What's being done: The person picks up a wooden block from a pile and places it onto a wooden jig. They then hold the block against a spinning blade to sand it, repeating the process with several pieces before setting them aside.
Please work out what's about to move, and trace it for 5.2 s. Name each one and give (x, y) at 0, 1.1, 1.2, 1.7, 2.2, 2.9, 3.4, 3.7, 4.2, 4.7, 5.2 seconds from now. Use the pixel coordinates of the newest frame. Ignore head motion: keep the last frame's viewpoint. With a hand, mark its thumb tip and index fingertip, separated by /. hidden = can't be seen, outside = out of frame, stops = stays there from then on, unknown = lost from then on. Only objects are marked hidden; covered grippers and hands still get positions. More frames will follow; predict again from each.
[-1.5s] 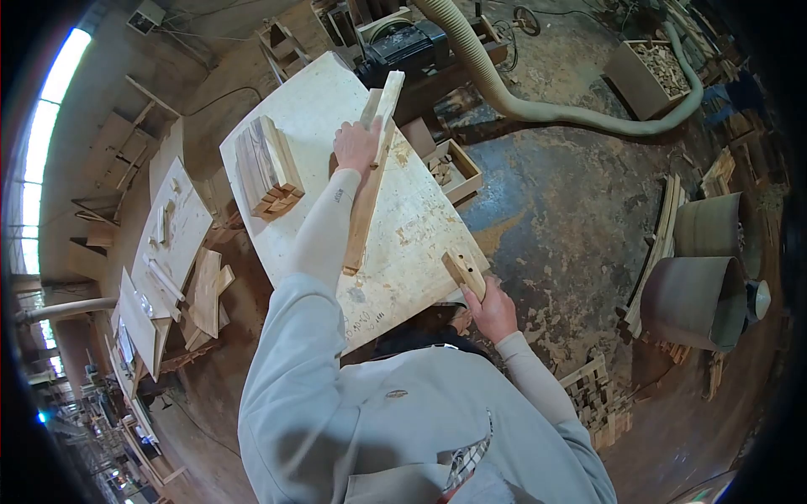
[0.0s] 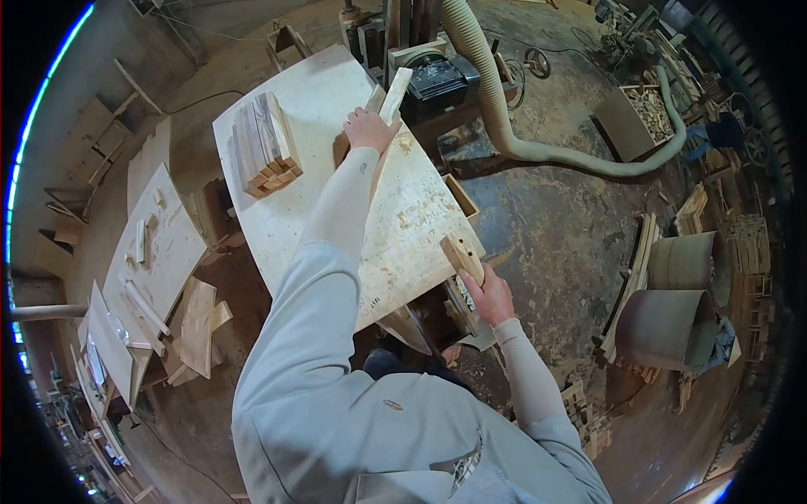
left hand: (399, 122)/(367, 118) (363, 127)/(355, 124) (364, 128)/(358, 127) (370, 120)/(364, 118) (372, 115)/(365, 116) (371, 110)/(366, 111) (372, 110)/(365, 110) (372, 109)/(366, 111) (372, 112)/(366, 112) (374, 115)/(367, 113) (367, 112)/(360, 106)

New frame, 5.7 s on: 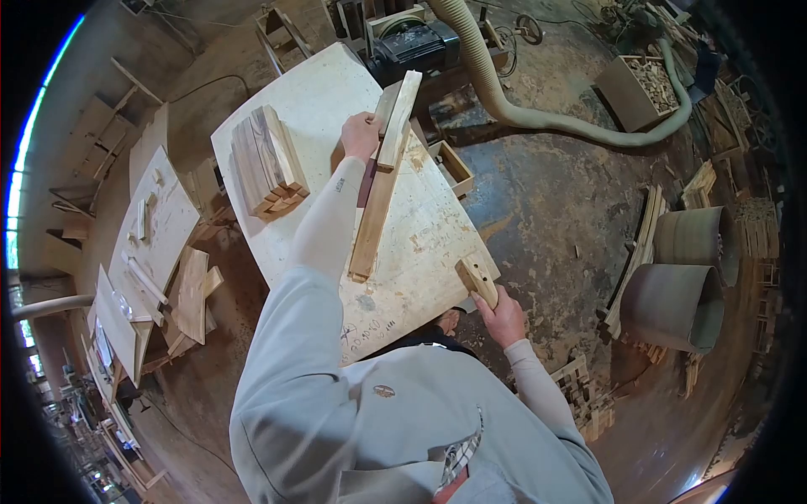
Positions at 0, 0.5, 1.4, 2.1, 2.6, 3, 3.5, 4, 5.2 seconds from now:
short wooden block: (383, 112) (384, 110) (380, 111) (373, 106) (383, 111) (386, 104) (384, 101) (383, 102) (412, 143)
left hand: (380, 119)/(374, 117) (380, 114)/(373, 115) (381, 111)/(373, 111) (370, 114)/(365, 103) (379, 113)/(374, 116) (381, 104)/(378, 106) (379, 100)/(377, 101) (377, 99)/(375, 100) (402, 147)/(402, 135)
right hand: (476, 296)/(490, 295) (473, 295)/(487, 295) (470, 294)/(484, 294) (474, 296)/(487, 295) (474, 297)/(487, 296) (473, 295)/(487, 294) (470, 293)/(484, 294) (469, 294)/(482, 292) (497, 284)/(514, 269)

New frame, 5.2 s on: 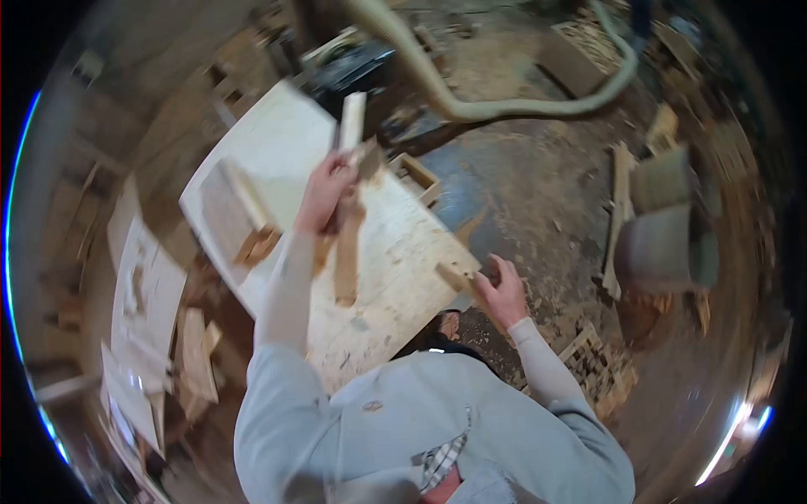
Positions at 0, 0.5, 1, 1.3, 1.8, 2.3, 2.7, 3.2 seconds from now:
short wooden block: (364, 164) (504, 250) hidden hidden hidden hidden hidden hidden
short wooden block: hidden hidden hidden hidden (219, 206) (267, 176) (287, 163) (326, 149)
short wooden block: hidden hidden hidden hidden (234, 203) (256, 192) (271, 197) (271, 197)
left hand: (356, 170)/(354, 158) (415, 281)/(415, 261) (396, 299)/(394, 287) (384, 293)/(383, 284) (250, 222)/(229, 215) (305, 191)/(285, 177) (311, 181)/(298, 162) (332, 169)/(318, 150)
right hand: (478, 276)/(491, 258) (506, 238)/(503, 237) (595, 167)/(594, 153) (542, 257)/(540, 246) (469, 305)/(481, 273) (463, 299)/(478, 268) stops

